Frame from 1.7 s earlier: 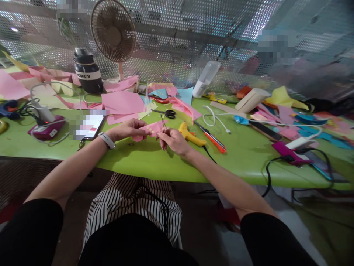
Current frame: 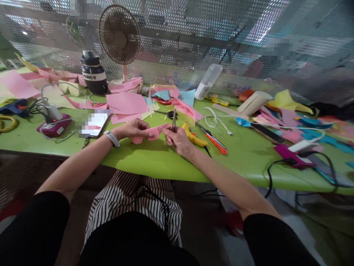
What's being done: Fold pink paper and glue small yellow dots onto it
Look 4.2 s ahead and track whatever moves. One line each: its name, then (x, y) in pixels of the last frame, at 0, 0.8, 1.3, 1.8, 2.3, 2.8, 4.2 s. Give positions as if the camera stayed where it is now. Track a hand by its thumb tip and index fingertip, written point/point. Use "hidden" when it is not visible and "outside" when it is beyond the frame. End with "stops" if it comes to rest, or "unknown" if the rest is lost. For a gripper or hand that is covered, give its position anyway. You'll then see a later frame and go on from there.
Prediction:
small pink paper piece with yellow dots: (153, 133) (156, 112) (154, 113) (154, 111) (152, 115) (155, 116) (170, 105)
slim metal scissors: (174, 123) (195, 112) (178, 110) (188, 108) (180, 115) (177, 109) (212, 88)
left hand: (154, 135)/(150, 137) (146, 117)/(143, 99) (141, 109)/(142, 100) (139, 111)/(139, 98) (139, 111)/(140, 101) (139, 111)/(140, 103) (146, 117)/(147, 115)
right hand: (161, 129)/(163, 132) (176, 111)/(176, 113) (160, 115)/(163, 115) (168, 110)/(169, 112) (164, 119)/(165, 114) (165, 115)/(168, 114) (198, 91)/(196, 91)

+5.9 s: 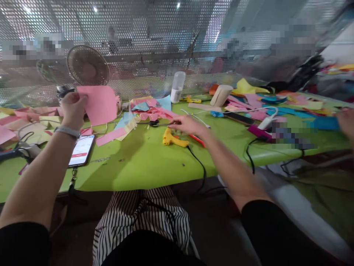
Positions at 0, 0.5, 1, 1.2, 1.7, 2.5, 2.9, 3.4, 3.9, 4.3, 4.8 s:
slim metal scissors: (175, 123) (180, 126) (185, 129) stops
square pink paper sheet: (98, 104) (120, 137) (122, 144) (124, 152) (132, 154) (136, 152) (134, 147) (138, 145) stops
left hand: (87, 98)/(87, 97) (106, 134)/(96, 121) (106, 161)/(84, 136) (113, 157)/(97, 134) (114, 164)/(128, 157) (128, 155)/(124, 161) (128, 149)/(124, 152) (129, 149)/(124, 154) (129, 149)/(124, 154) (129, 149)/(124, 154) (131, 150)/(138, 145)
right hand: (168, 127)/(168, 127) (167, 130)/(166, 122) (140, 147)/(128, 143) (142, 153)/(134, 152) (155, 143)/(140, 140) (148, 158)/(154, 161) (146, 168)/(142, 153) (144, 187)/(139, 159) stops

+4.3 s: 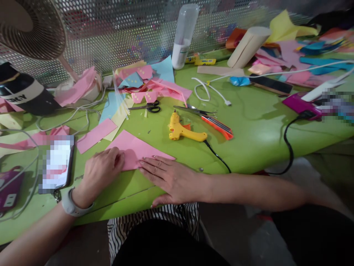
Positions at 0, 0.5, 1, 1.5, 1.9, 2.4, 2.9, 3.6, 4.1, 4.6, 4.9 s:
square pink paper sheet: (133, 151) (135, 150) (129, 151) (130, 154) (127, 155) (125, 157) (124, 160) (123, 161) (126, 148) stops
left hand: (122, 155)/(116, 161) (125, 157)/(133, 147) (135, 166)/(144, 153) (148, 182)/(150, 154) (133, 196)/(145, 165) (139, 201)/(148, 166) (138, 207)/(150, 172) (136, 213)/(149, 176) (143, 191)/(150, 154) (144, 195)/(152, 159) (142, 194)/(153, 161)
right hand: (151, 209)/(139, 171) (151, 208)/(140, 170) (151, 206)/(140, 169) (163, 161)/(152, 152) (176, 155)/(160, 162) (169, 163)/(155, 167) (165, 169)/(155, 171) (166, 169)/(154, 173) (165, 160)/(152, 165) (167, 158)/(151, 164) (168, 157)/(153, 163)

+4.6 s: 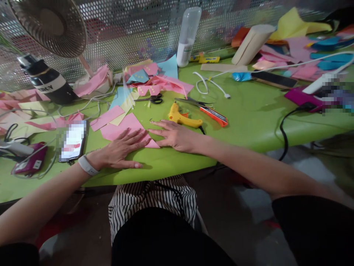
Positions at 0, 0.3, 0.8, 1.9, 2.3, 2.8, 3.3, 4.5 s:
left hand: (141, 168)/(151, 139) (140, 168)/(151, 141) (137, 169)/(150, 147) (145, 174)/(159, 146) unknown
right hand: (164, 141)/(150, 146) (165, 141)/(152, 145) (165, 139)/(153, 144) (166, 138)/(153, 143) (165, 135)/(155, 140) (165, 139)/(155, 143) (165, 140)/(155, 144) (136, 120)/(135, 120)

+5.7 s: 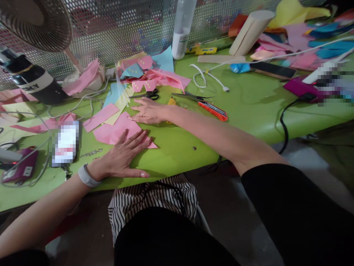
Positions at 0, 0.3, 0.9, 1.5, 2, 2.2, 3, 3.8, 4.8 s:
square pink paper sheet: (123, 130) (123, 130) (118, 135) (123, 138) (128, 140) (132, 137) (130, 133) (124, 141) (131, 135)
left hand: (147, 178)/(154, 139) (148, 178)/(155, 138) (149, 179)/(153, 143) (121, 168)/(122, 138) (122, 169)/(124, 141) (109, 151)/(100, 123) (96, 129)/(92, 118) (103, 157)/(112, 151) (113, 140)/(110, 146)
right hand: (133, 121)/(130, 119) (133, 120)/(130, 119) (154, 181)/(145, 151) (151, 176)/(148, 151) (146, 147)/(143, 132) (133, 137)/(135, 127) (123, 119)/(135, 114) (141, 132)/(136, 135) (140, 136)/(149, 139)

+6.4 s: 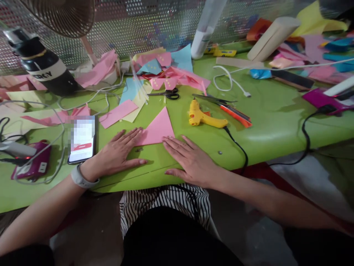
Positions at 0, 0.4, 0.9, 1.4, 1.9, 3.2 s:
left hand: (146, 164)/(145, 131) (143, 162)/(143, 133) (146, 167)/(149, 135) (147, 172)/(153, 138) (146, 171)/(152, 138) (134, 172)/(139, 139)
right hand: (165, 175)/(162, 144) (164, 168)/(162, 142) (161, 166)/(161, 142) (162, 166)/(160, 141) (162, 162)/(163, 138) (171, 169)/(167, 136)

